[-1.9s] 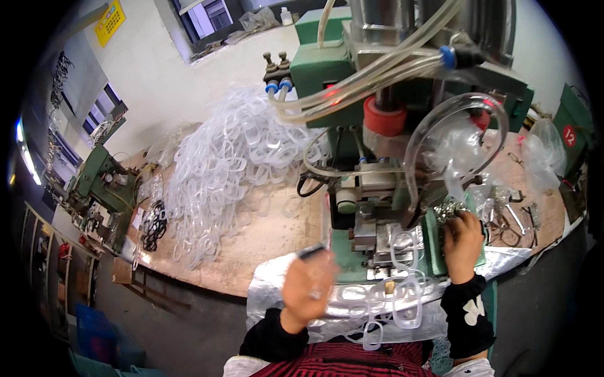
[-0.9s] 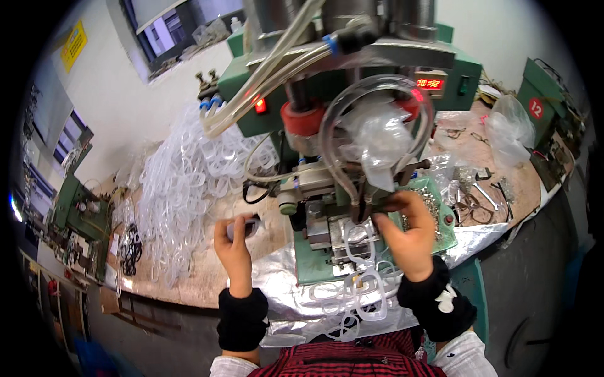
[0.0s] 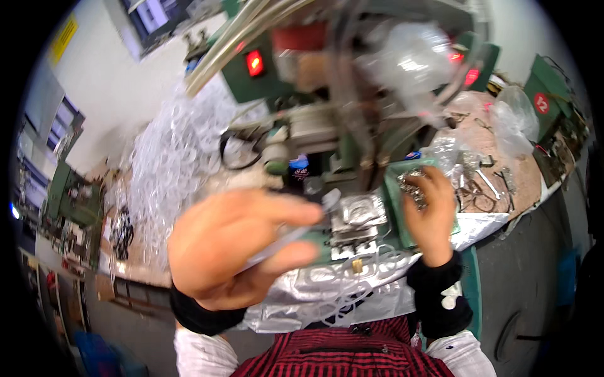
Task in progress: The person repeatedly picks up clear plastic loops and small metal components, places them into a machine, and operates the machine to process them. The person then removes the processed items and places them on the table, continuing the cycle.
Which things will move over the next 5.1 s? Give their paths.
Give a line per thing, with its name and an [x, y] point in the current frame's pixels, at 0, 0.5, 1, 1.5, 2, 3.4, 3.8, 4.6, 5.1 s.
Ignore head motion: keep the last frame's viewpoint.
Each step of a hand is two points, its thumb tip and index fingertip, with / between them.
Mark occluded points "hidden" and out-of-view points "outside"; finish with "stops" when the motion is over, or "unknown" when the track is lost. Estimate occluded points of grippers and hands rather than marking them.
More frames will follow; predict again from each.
clear plastic eyeglass frame: [288, 236] [354, 137] [263, 244] [280, 189] [368, 237] [372, 254] [372, 254] hidden hidden
clear plastic eyeglass frame: hidden hidden hidden hidden hidden hidden [226, 175] [223, 273] [373, 252]
left hand: [328, 255]/[289, 235] [354, 184]/[345, 157] [205, 241]/[212, 227] [280, 162]/[257, 159] [397, 291]/[378, 283] [252, 144]/[230, 125] [223, 188]/[220, 166] [257, 240]/[256, 235] [369, 265]/[388, 247]
right hand: [408, 197]/[413, 181] [462, 194]/[455, 192] [366, 203]/[377, 193] [370, 202]/[386, 176] [426, 203]/[430, 198] [426, 193]/[428, 187] [378, 199]/[393, 170] [444, 239]/[455, 221] [425, 199]/[430, 197]

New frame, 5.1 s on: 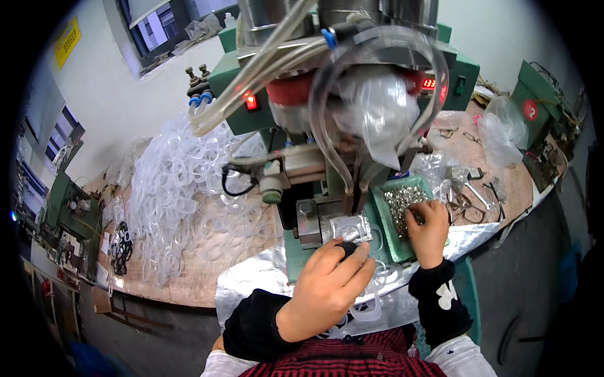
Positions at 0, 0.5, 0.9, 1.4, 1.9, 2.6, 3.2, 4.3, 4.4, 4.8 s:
clear plastic eyeglass frame: hidden hidden hidden [214, 209] [260, 210] [361, 267] [355, 270] [355, 270] [355, 270] hidden
clear plastic eyeglass frame: hidden hidden hidden hidden hidden hidden hidden [229, 247] [217, 247] [349, 275]
small metal hinge: hidden hidden hidden [405, 215] [351, 212] hidden hidden hidden hidden hidden
left hand: [356, 276]/[372, 259] [326, 320]/[310, 301] [215, 216]/[210, 212] [210, 210]/[211, 210] [255, 212]/[252, 191] [349, 278]/[368, 266] [208, 232]/[206, 223] [200, 236]/[215, 218] [213, 243]/[236, 216] [363, 260]/[367, 277]
right hand: [410, 213]/[415, 210] [421, 215]/[422, 208] [407, 201]/[408, 193] [409, 224]/[408, 215] [355, 215]/[373, 180] [407, 218]/[410, 211] [411, 209]/[410, 203] [359, 216]/[373, 188] [354, 216]/[367, 186] [392, 214]/[396, 201]

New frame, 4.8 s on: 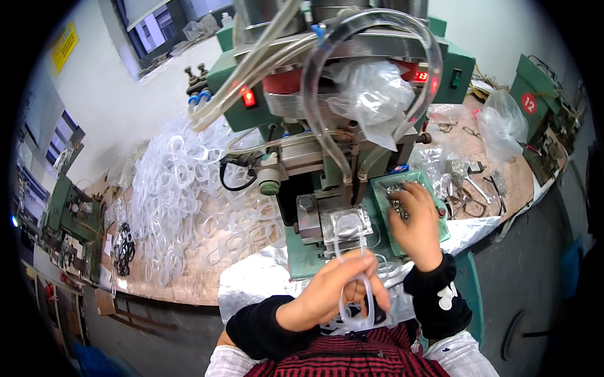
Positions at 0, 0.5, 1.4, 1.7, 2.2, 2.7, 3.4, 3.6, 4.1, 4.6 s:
clear plastic eyeglass frame: hidden hidden hidden [259, 218] [206, 210] [358, 261] stops
clear plastic eyeglass frame: hidden hidden hidden hidden hidden hidden hidden hidden [216, 224] [252, 217]
small metal hinge: hidden hidden [417, 223] [364, 205] [355, 209] hidden hidden hidden hidden hidden
small metal hinge: hidden hidden hidden hidden hidden hidden hidden [418, 201] [382, 203] [350, 210]
left hand: [366, 255]/[369, 272] [366, 248]/[380, 263] [262, 217]/[262, 209] [256, 217]/[254, 209] [193, 209]/[205, 202] [362, 244]/[371, 263] [243, 233]/[245, 222] [265, 237]/[271, 229] [212, 222]/[218, 221] [245, 227]/[249, 203]
right hand: [393, 211]/[397, 197] [421, 203]/[424, 200] [421, 229]/[423, 222] [369, 211]/[381, 187] [357, 215]/[374, 181] [407, 214]/[412, 206] [413, 203]/[413, 198] [422, 207]/[422, 201] [388, 208]/[387, 200] [355, 214]/[370, 184]

